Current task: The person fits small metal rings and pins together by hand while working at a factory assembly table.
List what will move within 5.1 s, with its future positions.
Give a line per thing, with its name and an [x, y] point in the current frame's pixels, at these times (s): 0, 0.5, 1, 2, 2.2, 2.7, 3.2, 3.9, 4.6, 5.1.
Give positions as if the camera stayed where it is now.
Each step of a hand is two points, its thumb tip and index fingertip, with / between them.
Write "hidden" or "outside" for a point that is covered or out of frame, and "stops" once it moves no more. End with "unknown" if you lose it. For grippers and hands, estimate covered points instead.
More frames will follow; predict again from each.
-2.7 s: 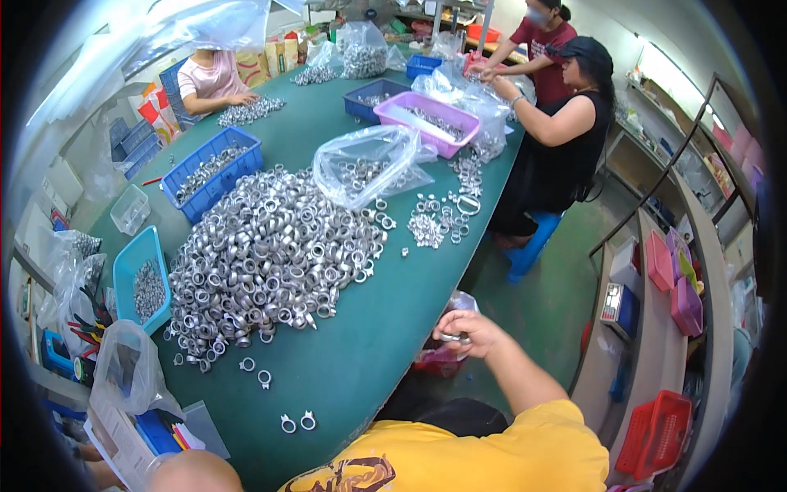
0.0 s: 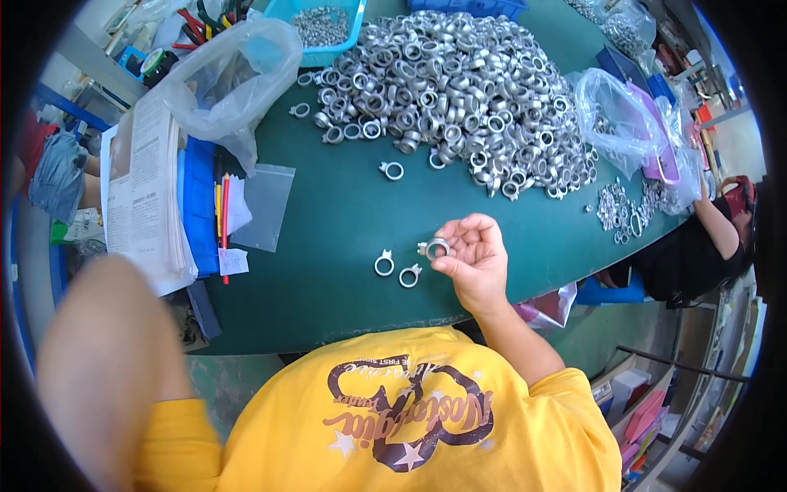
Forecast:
silver metal ring: [437, 250] [514, 157] hidden hidden hidden hidden hidden hidden hidden hidden
small batch of metal rings: hidden hidden hidden [404, 228] [417, 230] [416, 233] [391, 218] stops
right hand: [437, 265]/[464, 225] [510, 159]/[513, 143] [541, 106]/[538, 90] [412, 268]/[402, 239] [468, 209]/[468, 187] [469, 200]/[465, 192] [442, 223]/[444, 216] [424, 262]/[428, 246] [431, 276]/[429, 267] [427, 274]/[426, 268]

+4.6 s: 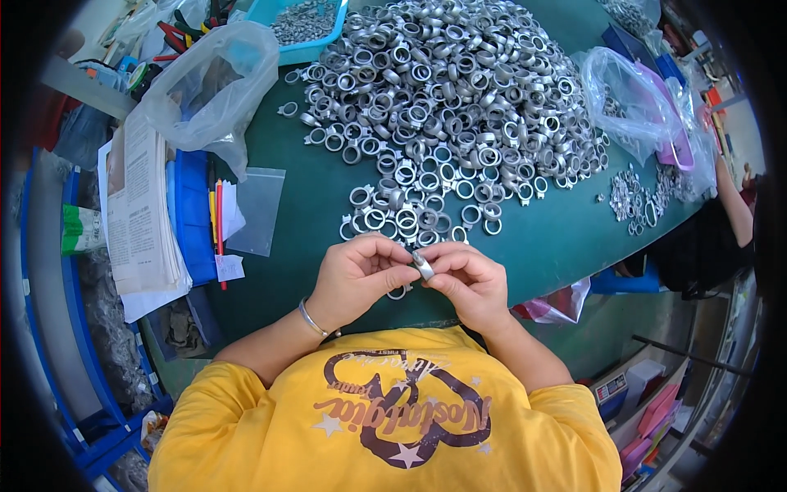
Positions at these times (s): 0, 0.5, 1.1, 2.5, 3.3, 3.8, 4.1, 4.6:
silver metal ring: [422, 266] [420, 268] [423, 267] [365, 242] [365, 260] [372, 270] [370, 271] [373, 263]
left hand: [411, 270]/[407, 260] [414, 286]/[413, 273] [412, 283]/[414, 273] [382, 248]/[385, 234] [401, 260]/[396, 254] stops
right hand: [432, 279]/[430, 269] [428, 276]/[427, 270] [433, 277]/[434, 253] [402, 204]/[412, 198] [423, 240]/[412, 233] [412, 265]/[412, 233] [413, 264]/[413, 236] [410, 262]/[407, 246]

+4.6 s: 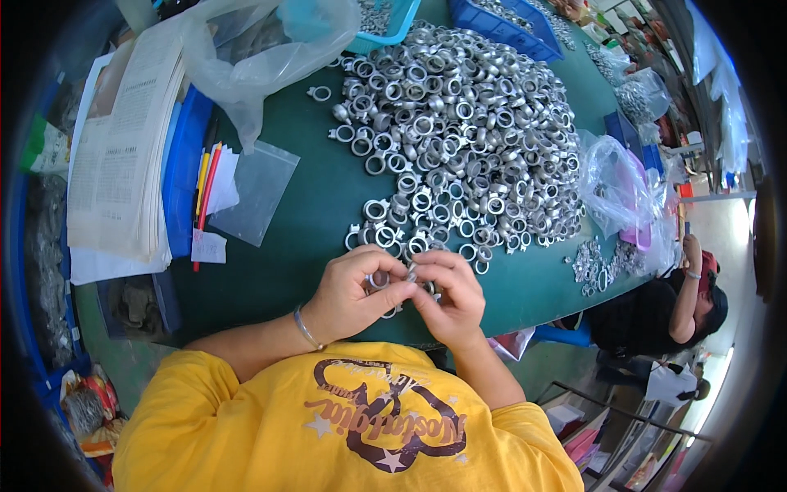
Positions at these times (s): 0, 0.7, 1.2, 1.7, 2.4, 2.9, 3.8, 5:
silver metal ring: [376, 280] [345, 246] [357, 247] [356, 243] [365, 276] [363, 270] [361, 258] [351, 255]
silver metal ring: hidden hidden [403, 213] [402, 218] [407, 267] [408, 276] [404, 256] [392, 242]
left hand: [401, 284]/[401, 277] [370, 240]/[374, 235] [382, 246]/[381, 232] [382, 248]/[380, 226] [400, 283]/[401, 272] [400, 284]/[398, 276] [387, 257]/[391, 246] [388, 257]/[386, 254]
right hand: [410, 285]/[416, 271] [559, 189]/[560, 182] [411, 228]/[412, 220] [409, 226]/[407, 210] [411, 261]/[423, 244] [421, 270]/[411, 252] [407, 272]/[434, 250] [403, 244]/[409, 220]

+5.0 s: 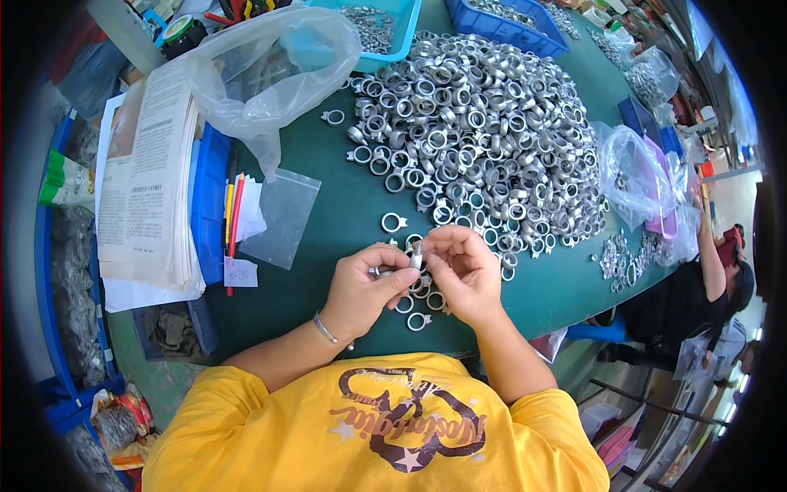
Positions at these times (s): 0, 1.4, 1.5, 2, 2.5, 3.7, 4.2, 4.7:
silver metal ring: hidden hidden hidden hidden hidden [400, 236] [418, 255] [418, 265]
handful of metal rings: hidden [388, 284] [387, 283] [383, 272] [382, 270] [368, 254] [382, 279] [378, 275]
left hand: [413, 272]/[411, 269] [418, 287]/[416, 277] [418, 287]/[414, 273] [412, 278]/[407, 262] [411, 268]/[411, 257] [394, 249]/[393, 243] [414, 278]/[411, 269] [415, 278]/[404, 263]
right hand: [427, 258]/[431, 234] [436, 261]/[435, 250] [439, 260]/[435, 240] [433, 281]/[436, 252] [424, 272]/[439, 251] [410, 249]/[413, 240] [422, 275]/[434, 237] [417, 277]/[435, 254]

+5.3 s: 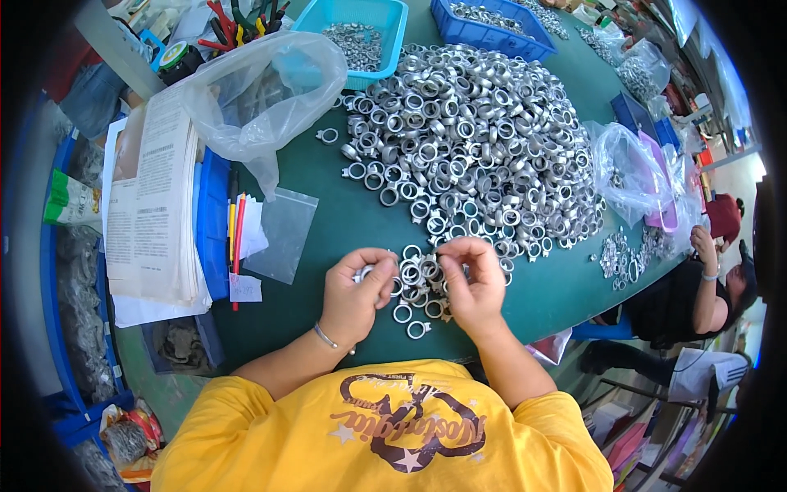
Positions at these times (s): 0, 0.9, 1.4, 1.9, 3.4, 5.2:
silver metal ring: hidden [433, 295] [434, 296] [413, 309] hidden hidden
handful of metal rings: [365, 273] [389, 300] [392, 306] [393, 319] [429, 307] [427, 306]
left hand: [389, 263]/[392, 259] [421, 299]/[418, 288] [423, 304]/[422, 293] [410, 288]/[424, 288] [459, 308]/[462, 298] [460, 308]/[462, 310]
right hand: [442, 261]/[449, 250] [437, 304]/[442, 290] [443, 305]/[443, 290] [446, 319]/[451, 314] [483, 314]/[494, 310] [465, 320]/[477, 308]

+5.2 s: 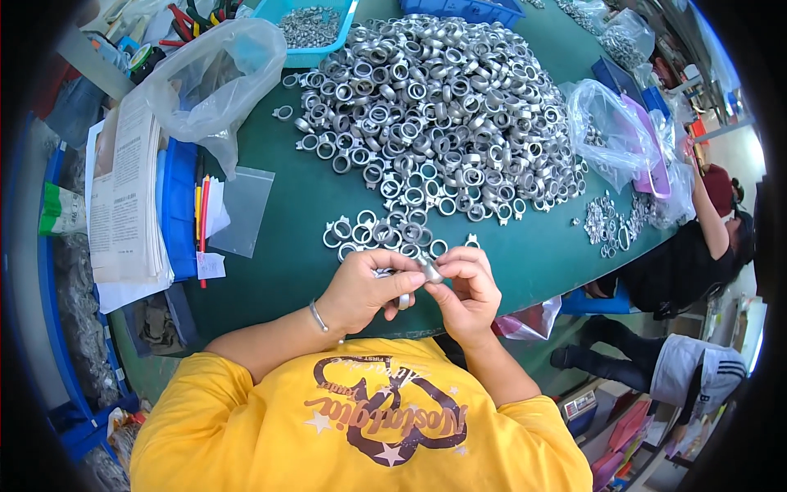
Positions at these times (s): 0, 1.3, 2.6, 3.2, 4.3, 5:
handful of metal rings: [384, 273] [376, 273] [463, 277] hidden hidden hidden
silver metal ring: hidden hidden [455, 244] [455, 244] [444, 261] [430, 284]
left hand: [418, 273]/[423, 276] [409, 275]/[413, 269] [448, 284]/[459, 279] [348, 228]/[353, 221] [410, 279]/[415, 271] [419, 293]/[424, 279]
right hand: [426, 287]/[438, 273] [420, 293]/[452, 282] [478, 252]/[469, 241] [483, 293]/[483, 290] [455, 272]/[455, 267] [440, 291]/[446, 274]

